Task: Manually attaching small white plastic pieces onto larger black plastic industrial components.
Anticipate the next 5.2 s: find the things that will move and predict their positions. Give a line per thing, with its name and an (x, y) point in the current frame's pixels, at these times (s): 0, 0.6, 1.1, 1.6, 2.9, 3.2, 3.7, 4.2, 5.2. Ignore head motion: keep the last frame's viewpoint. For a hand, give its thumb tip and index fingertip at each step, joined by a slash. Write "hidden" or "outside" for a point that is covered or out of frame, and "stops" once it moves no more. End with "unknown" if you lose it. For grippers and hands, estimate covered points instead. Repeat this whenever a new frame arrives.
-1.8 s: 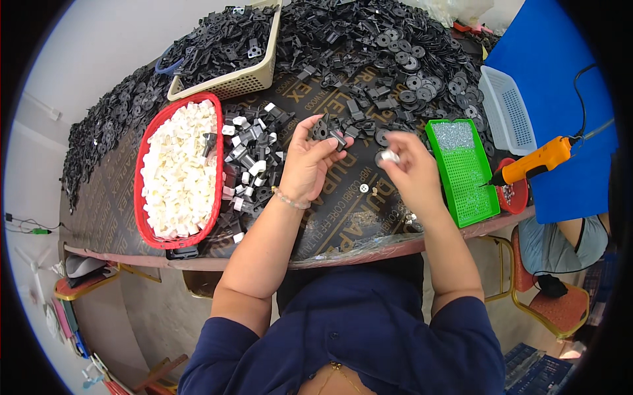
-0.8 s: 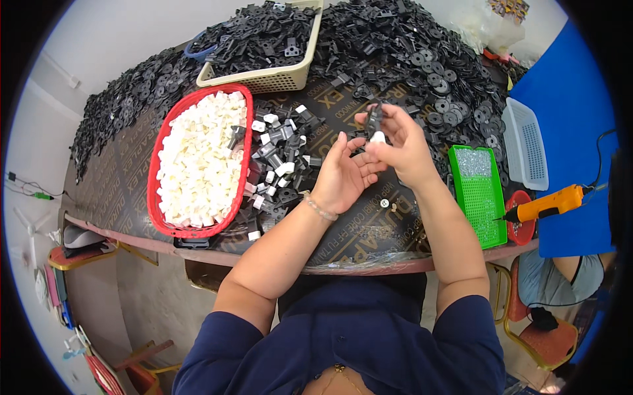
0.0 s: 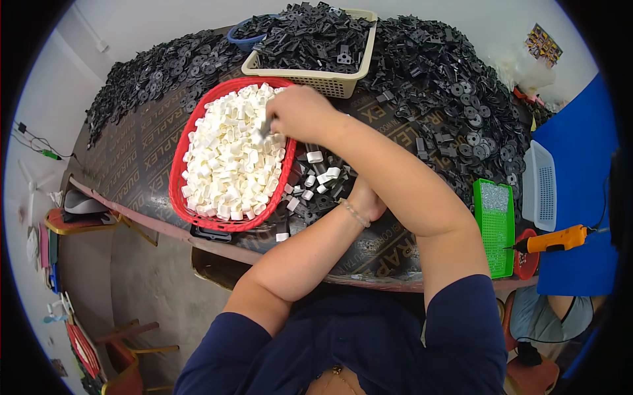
black bracket with white cap: (266, 128) (320, 93) stops
black plastic bracket: hidden hidden hidden hidden (398, 168) (398, 168) (400, 170) (400, 171) (412, 179)
left hand: (387, 159)/(402, 160) (391, 162)/(401, 167) (392, 165)/(400, 169) (394, 166)/(400, 166) (392, 160)/(397, 158) (392, 160)/(396, 159) (394, 163)/(399, 160) (395, 164)/(401, 162) (411, 180)/(416, 170)
right hand: (277, 127)/(279, 117) (388, 55)/(392, 53) (406, 134)/(401, 116) (402, 98)/(414, 95) (460, 175)/(464, 166) (459, 175)/(472, 158) (453, 211)/(460, 192) (455, 197)/(457, 191) (419, 201)/(429, 177)

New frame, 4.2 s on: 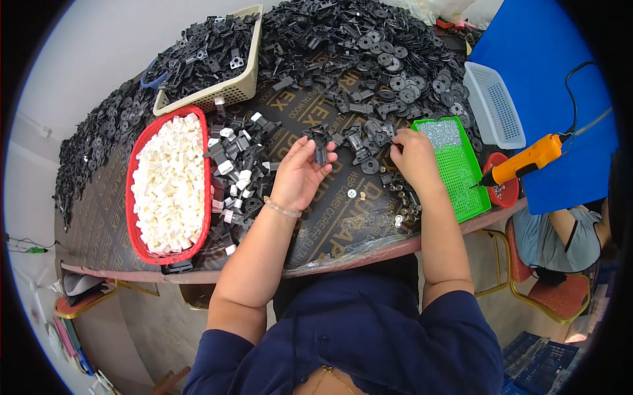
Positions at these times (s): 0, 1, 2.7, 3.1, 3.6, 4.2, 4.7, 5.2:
black plastic bracket: (319, 146) (328, 151) (296, 132) (296, 134) (319, 135) (241, 118) hidden hidden
black plastic mounting plate: hidden (333, 152) (293, 131) (292, 134) (316, 132) (242, 115) hidden hidden
small white plastic cap: hidden hidden (311, 118) (321, 141) (328, 152) (235, 129) hidden hidden
left hand: (310, 142)/(318, 138) (325, 152)/(329, 140) (304, 135)/(297, 120) (308, 138)/(292, 127) (312, 141)/(318, 126) (274, 131)/(307, 126) (290, 135)/(314, 136) (322, 145)/(312, 122)
right hand: (395, 150)/(395, 142) (343, 169)/(340, 143) (302, 129)/(296, 111) (322, 143)/(319, 133) (320, 169)/(321, 113) (235, 141)/(242, 103) (378, 126)/(381, 114) (346, 136)/(341, 120)

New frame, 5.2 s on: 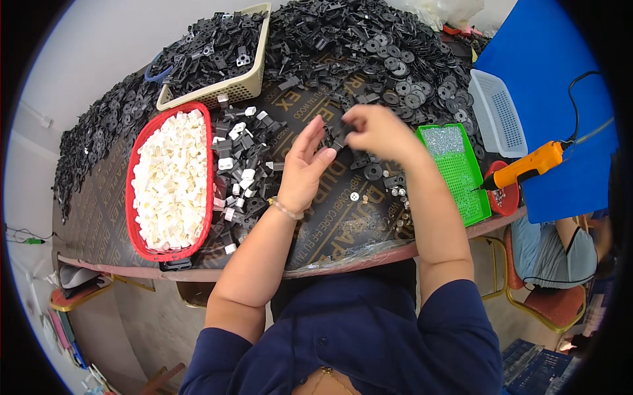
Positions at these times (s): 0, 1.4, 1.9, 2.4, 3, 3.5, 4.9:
black plastic bracket: (336, 129) (318, 144) (334, 141) (312, 139) (288, 138) (302, 138) hidden
black plastic mounting plate: hidden (323, 142) (337, 136) (314, 136) (288, 136) (296, 137) hidden
small white plastic cap: hidden hidden hidden hidden (292, 113) (328, 140) hidden
left hand: (328, 147)/(318, 123) (310, 140)/(315, 134) (334, 154)/(337, 143) (323, 146)/(328, 138) (304, 138)/(299, 127) (315, 141)/(305, 133) (319, 142)/(326, 135)
right hand: (352, 139)/(347, 122) (327, 166)/(328, 145) (343, 136)/(342, 132) (219, 156)/(217, 140) (294, 118)/(292, 108) (326, 142)/(328, 135) (370, 119)/(373, 107)

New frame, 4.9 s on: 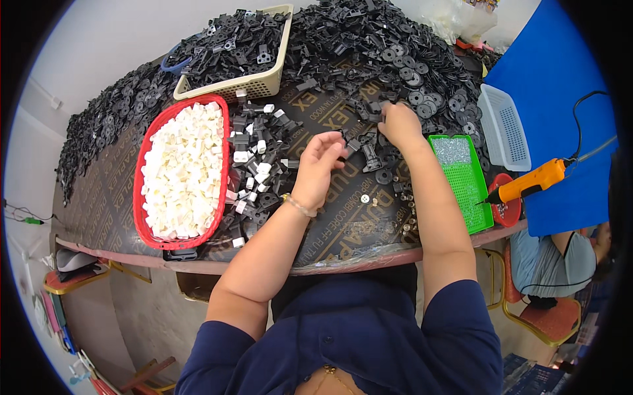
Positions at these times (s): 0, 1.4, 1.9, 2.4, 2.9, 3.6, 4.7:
black plastic bracket: hidden (338, 143) (337, 144) (340, 147) (344, 152) (342, 153) (349, 148)
black plastic mounting plate: hidden hidden (384, 129) (366, 137) (352, 144) stops
left hand: (335, 143)/(342, 138) (335, 149)/(334, 136) (332, 144)/(336, 132) (334, 147)/(337, 137) (335, 149)/(342, 139) (335, 147)/(345, 138) (348, 162)/(346, 153)
right hand: (384, 125)/(386, 114) (404, 129)/(406, 128) (387, 136)/(386, 124) (365, 143)/(364, 127) (354, 156)/(351, 132) (354, 156)/(352, 132) (361, 150)/(360, 142)

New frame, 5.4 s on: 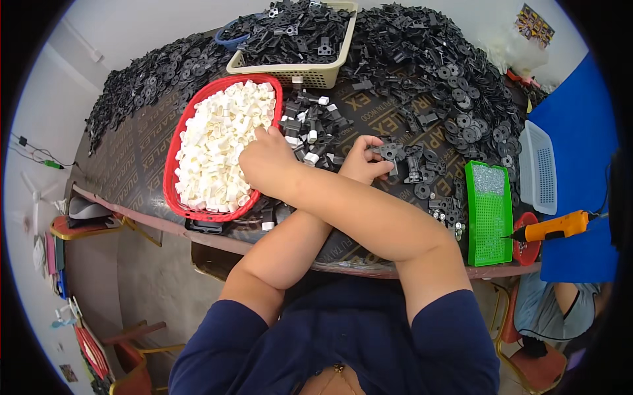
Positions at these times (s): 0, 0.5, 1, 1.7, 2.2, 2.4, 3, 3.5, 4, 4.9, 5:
black plastic bracket: (388, 152) (385, 148) (378, 145) (384, 145) (333, 160) hidden hidden hidden hidden hidden hidden
black plastic mounting plate: (389, 151) (378, 145) (372, 141) (382, 141) (333, 154) hidden hidden hidden hidden hidden hidden
small white plastic cap: hidden hidden (404, 158) (390, 161) (332, 182) hidden hidden hidden hidden hidden hidden
black plastic bracket: hidden hidden hidden hidden hidden hidden (418, 123) (406, 140) (391, 160) (383, 147) (379, 145)
left hand: (391, 165)/(381, 143) (384, 152)/(373, 133) (384, 151)/(372, 126) (377, 158)/(373, 128) (356, 144)/(377, 138) (360, 140)/(383, 141) (371, 142)/(382, 139) (380, 149)/(386, 138) (386, 153)/(389, 142) (377, 143)/(381, 135) (373, 140)/(376, 134)
right hand: (252, 169)/(253, 165) (274, 148)/(262, 141) (405, 159)/(410, 141) (387, 166)/(394, 136) (326, 193)/(332, 138) (296, 173)/(293, 121) (427, 130)/(426, 116) (305, 140)/(305, 121) (248, 172)/(246, 162) (448, 158)/(453, 155) (444, 150)/(447, 147)

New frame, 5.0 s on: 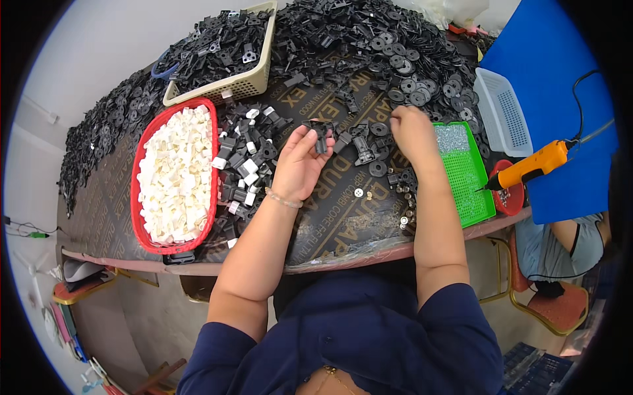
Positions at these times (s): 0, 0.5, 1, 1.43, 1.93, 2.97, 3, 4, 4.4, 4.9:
black plastic bracket: (320, 135) (311, 134) (307, 136) (313, 135) (320, 133) (340, 142) (340, 142) (309, 132) (309, 132) (283, 109)
black plastic mounting plate: hidden hidden hidden hidden (347, 127) (343, 137) (343, 137) (303, 131) (303, 131) (281, 106)
small white plastic cap: hidden (405, 130) (405, 130) (405, 130) (405, 130) (405, 130) (405, 130) (335, 139) (332, 140) (284, 127)
left hand: (312, 132)/(315, 125) (301, 129)/(306, 125) (301, 129)/(307, 123) (306, 130)/(313, 121) (313, 133)/(316, 116) (338, 151)/(342, 141) (339, 152)/(342, 143) (319, 139)/(319, 135) (318, 139)/(322, 142) (300, 129)/(328, 131)
right hand: (394, 121)/(397, 118) (336, 163)/(341, 125) (419, 156)/(421, 134) (405, 174)/(406, 166) (349, 137)/(349, 116) (347, 139)/(345, 133) (346, 139)/(345, 136) (333, 144)/(334, 132) (329, 145)/(333, 135) (276, 142)/(279, 100)

